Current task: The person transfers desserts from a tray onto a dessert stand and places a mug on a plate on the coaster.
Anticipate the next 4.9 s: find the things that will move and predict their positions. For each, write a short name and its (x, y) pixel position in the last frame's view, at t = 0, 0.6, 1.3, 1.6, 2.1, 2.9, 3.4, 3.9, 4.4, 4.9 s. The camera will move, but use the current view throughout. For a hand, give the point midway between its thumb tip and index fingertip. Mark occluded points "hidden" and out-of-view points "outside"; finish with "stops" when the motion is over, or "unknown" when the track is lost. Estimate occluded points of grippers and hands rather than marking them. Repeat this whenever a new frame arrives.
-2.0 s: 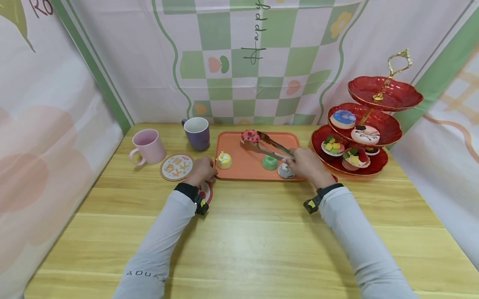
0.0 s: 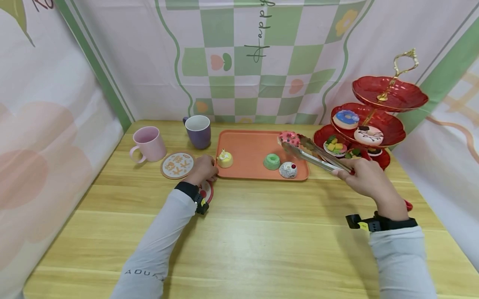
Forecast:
metal tongs with red handle: (323, 158) (346, 161) (384, 156) (402, 157) (429, 157) (431, 151) (421, 142) (418, 140) stops
pink donut with dark sprinkles: (289, 139) (306, 138) (341, 128) (359, 127) (388, 125) (397, 122) (391, 119) (389, 118) (389, 118) (382, 122)
right hand: (344, 167) (369, 172) (410, 169) unknown

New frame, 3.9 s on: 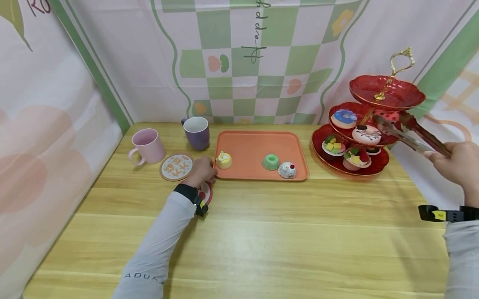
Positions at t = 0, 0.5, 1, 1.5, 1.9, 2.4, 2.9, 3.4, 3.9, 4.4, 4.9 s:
metal tongs with red handle: (416, 139) (414, 137) (418, 136) (422, 136) (428, 143) (409, 147) (374, 153) (347, 169) (332, 179) (323, 183) (322, 183)

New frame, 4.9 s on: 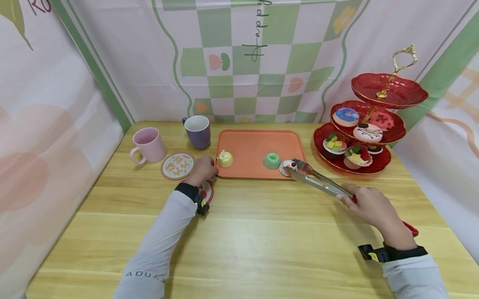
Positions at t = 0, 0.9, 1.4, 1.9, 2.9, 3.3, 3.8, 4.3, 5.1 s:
metal tongs with red handle: (323, 182) (334, 172) (347, 155) (372, 131) (408, 105) (409, 103) (407, 102) (407, 103) (383, 107)
white cake with cherry: (287, 168) (294, 155) (305, 135) (330, 104) (370, 74) (371, 75) (371, 77) (367, 88) (367, 88)
right hand: (349, 195) (358, 182) (377, 166) (405, 147) (438, 123) (441, 119) (437, 120) (438, 122) (412, 127)

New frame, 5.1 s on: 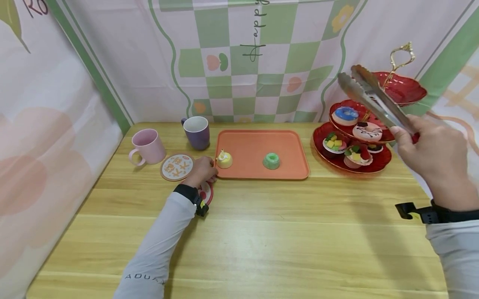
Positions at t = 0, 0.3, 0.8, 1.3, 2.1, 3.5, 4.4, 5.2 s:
metal tongs with red handle: (382, 105) (352, 124) (324, 143) (308, 161) (300, 172) (303, 171) (326, 162) (354, 151)
small green cake: (272, 160) (272, 160) (272, 160) (272, 160) (271, 160) (273, 158) (292, 148) (314, 131)
right hand: (411, 125) (380, 136) (353, 155) (335, 174) (326, 183) (329, 183) (353, 173) (385, 166)

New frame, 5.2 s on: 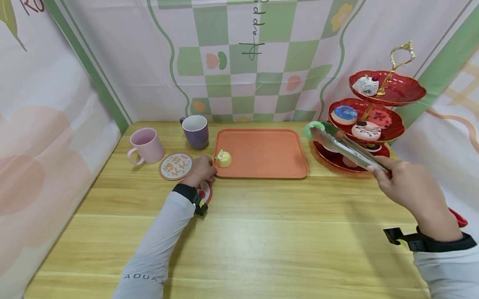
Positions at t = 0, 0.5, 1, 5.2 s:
metal tongs with red handle: (353, 151) (377, 137) (402, 123) (429, 102)
small green cake: (314, 130) (335, 112) (356, 96) (395, 83)
right hand: (384, 166) (412, 151) (436, 141) (462, 123)

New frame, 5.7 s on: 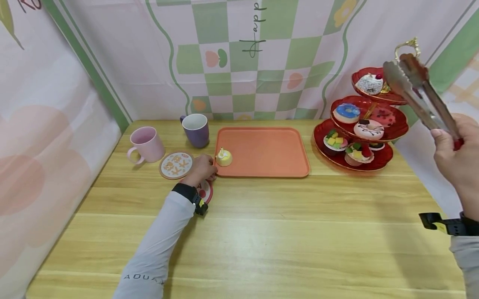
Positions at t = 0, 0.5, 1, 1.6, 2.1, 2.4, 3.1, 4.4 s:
metal tongs with red handle: (423, 100) (389, 111) (354, 128) (318, 145) (297, 154) (286, 158) (266, 166) (252, 168)
right hand: (453, 123) (419, 134) (382, 145) (345, 158) (325, 167) (315, 170) (291, 177) (275, 178)

